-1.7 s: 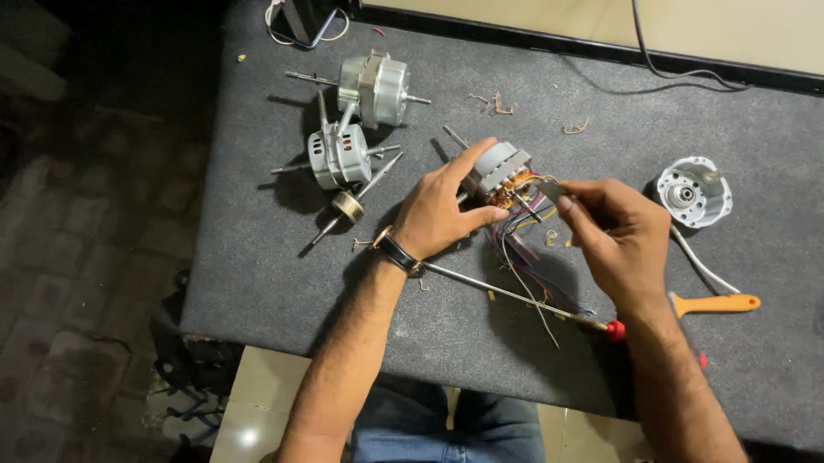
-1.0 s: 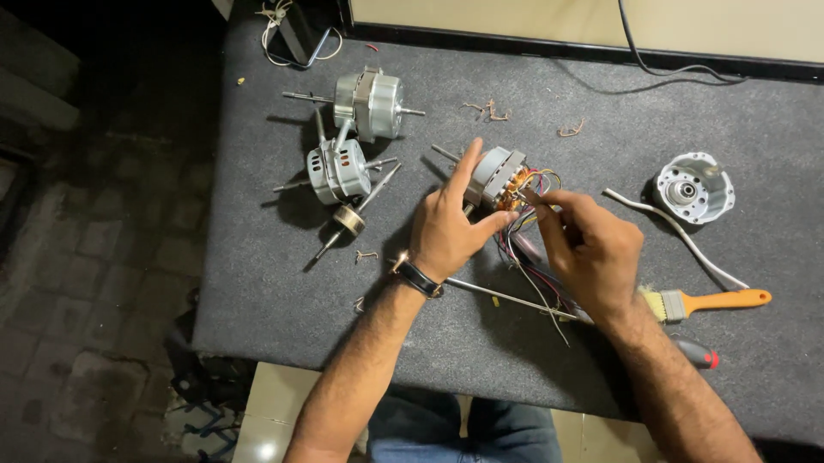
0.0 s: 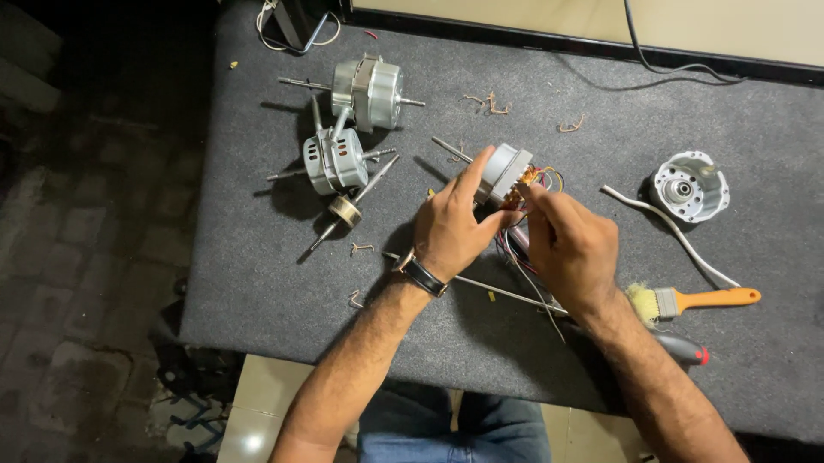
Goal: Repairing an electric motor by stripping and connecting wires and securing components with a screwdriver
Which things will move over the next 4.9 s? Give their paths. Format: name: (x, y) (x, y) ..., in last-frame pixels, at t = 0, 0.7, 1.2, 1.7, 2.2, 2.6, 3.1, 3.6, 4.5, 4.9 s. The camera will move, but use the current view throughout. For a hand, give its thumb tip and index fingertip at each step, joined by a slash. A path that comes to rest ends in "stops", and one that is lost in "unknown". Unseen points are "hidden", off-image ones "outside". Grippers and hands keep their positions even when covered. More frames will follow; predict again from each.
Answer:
small flat metal blade: (523, 192) (522, 189) (558, 176) (535, 189) (529, 191) (529, 192) (527, 190) (542, 182) (534, 197) (533, 202)
left hand: (518, 214)/(490, 141) (515, 207)/(481, 142) (513, 208)/(484, 138) (516, 213)/(493, 137) (512, 214)/(491, 138) (512, 216)/(493, 138) (508, 216)/(491, 139) (513, 210)/(488, 135) (510, 222)/(501, 143) (504, 224)/(498, 140)
right hand: (539, 202)/(527, 204) (526, 192)/(523, 196) (569, 184)/(568, 166) (545, 195)/(539, 184) (539, 197)/(533, 189) (541, 198)/(536, 182) (534, 202)/(535, 185) (545, 200)/(551, 170) (547, 195)/(541, 189) (544, 201)/(538, 199)

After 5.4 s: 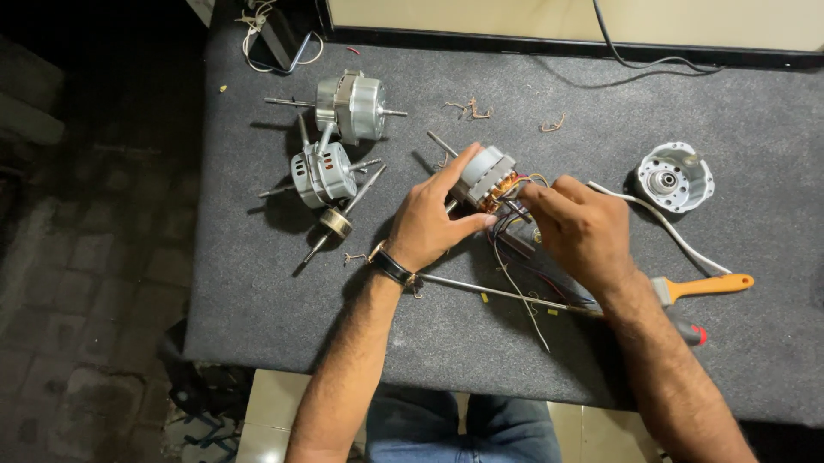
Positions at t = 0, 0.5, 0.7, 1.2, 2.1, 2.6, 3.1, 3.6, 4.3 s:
left hand: (493, 223)/(476, 140) (502, 226)/(488, 151) (500, 214)/(481, 142) stops

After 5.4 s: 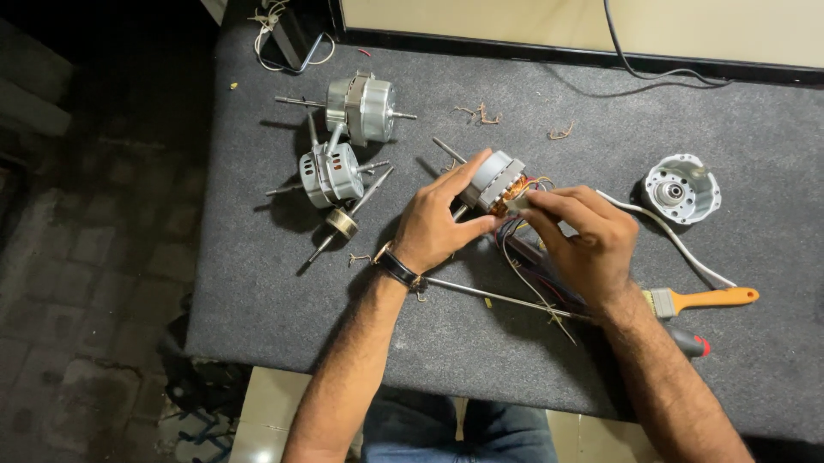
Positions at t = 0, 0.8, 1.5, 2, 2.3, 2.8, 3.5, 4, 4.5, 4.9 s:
small flat metal blade: (519, 203) (519, 199) (519, 196) hidden hidden hidden hidden (542, 203) (545, 203) (563, 196)
right hand: (523, 203)/(526, 193) (555, 180)/(554, 180) (525, 201)/(528, 192) (526, 189)/(527, 188) (517, 198)/(523, 195) (513, 200)/(518, 201) (547, 184)/(547, 190) (506, 204)/(521, 198) (529, 200)/(527, 193) (561, 189)/(559, 185)

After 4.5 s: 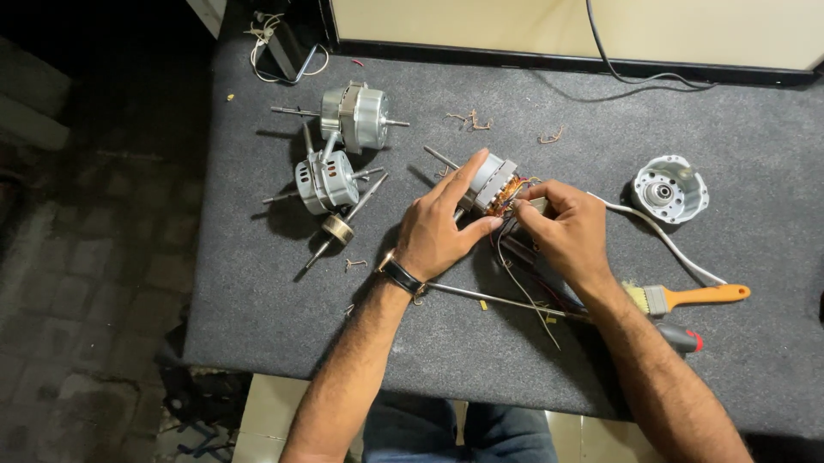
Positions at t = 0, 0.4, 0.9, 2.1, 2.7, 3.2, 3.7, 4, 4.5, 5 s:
small flat metal blade: (537, 206) (554, 199) (568, 182) hidden (571, 189) stops
left hand: (500, 222)/(488, 147) (497, 215)/(476, 142) (493, 218)/(475, 143) (497, 233)/(496, 160) (496, 225)/(486, 153) (500, 220)/(481, 148) (484, 215)/(470, 148) (496, 225)/(474, 138) (484, 213)/(482, 167) (470, 185)/(458, 154)
right hand: (521, 203)/(519, 196) (552, 191)/(551, 188) (573, 181)/(573, 169) (521, 213)/(524, 197) (506, 244)/(513, 247) (510, 215)/(514, 202) (488, 247)/(506, 259) (503, 237)/(514, 251) (483, 265)/(504, 276) (526, 228)/(536, 227)

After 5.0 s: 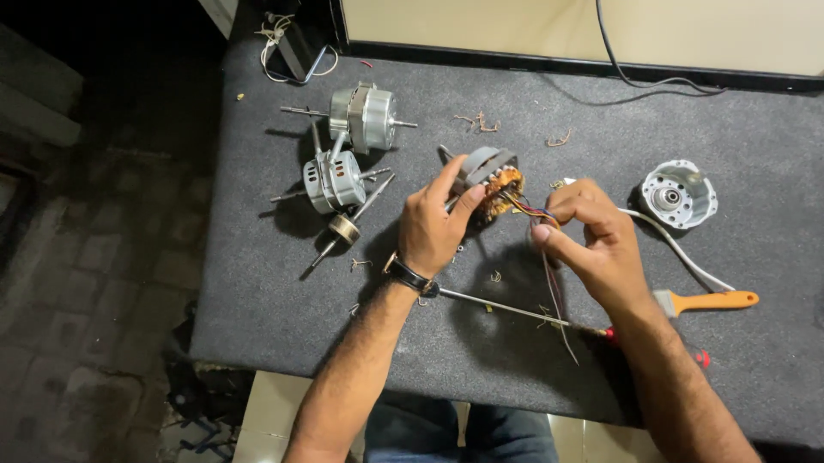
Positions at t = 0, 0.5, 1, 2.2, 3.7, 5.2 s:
open motor with copper windings and wires: (489, 181) (470, 151) (445, 145) (497, 175) (501, 194) (504, 196)
left hand: (477, 188)/(465, 157) (437, 169)/(430, 144) (414, 158)/(446, 150) (464, 186)/(469, 166) (488, 198)/(486, 169) (482, 225)/(495, 172)
right hand: (533, 232)/(543, 231) (489, 267)/(476, 222) (483, 260)/(463, 249) (453, 272)/(465, 259) (528, 206)/(532, 208) (532, 203)/(540, 208)

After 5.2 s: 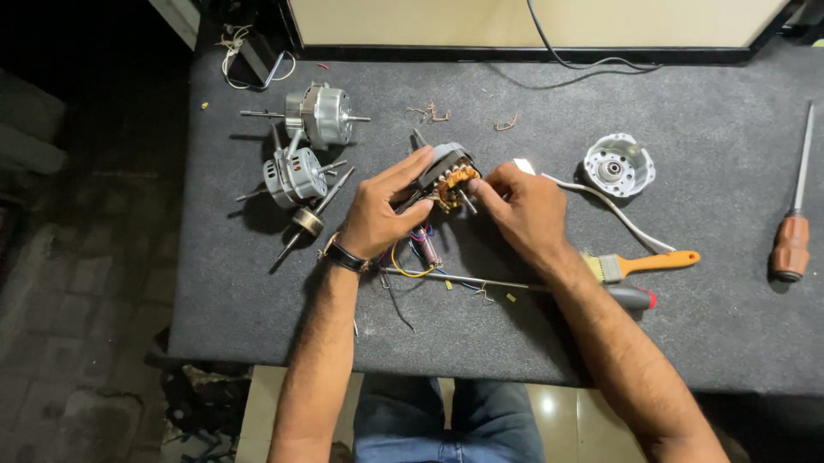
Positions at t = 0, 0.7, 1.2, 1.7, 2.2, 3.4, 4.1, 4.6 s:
small flat metal blade: (525, 167) (522, 166) (522, 170) (479, 189) (472, 202) (464, 202) stops
short white cable piece: (613, 207) (626, 218) (621, 212) (597, 202) stops
left hand: (429, 204)/(435, 153) (435, 187)/(429, 148) (443, 192)/(434, 151) (441, 182)/(431, 146) stops
right hand: (476, 182)/(486, 186) (530, 173)/(542, 171) (529, 174)/(541, 171) (480, 199)/(485, 187) (476, 212)/(471, 200) (478, 211)/(460, 197) (480, 212)/(462, 195) (475, 217)/(460, 203)

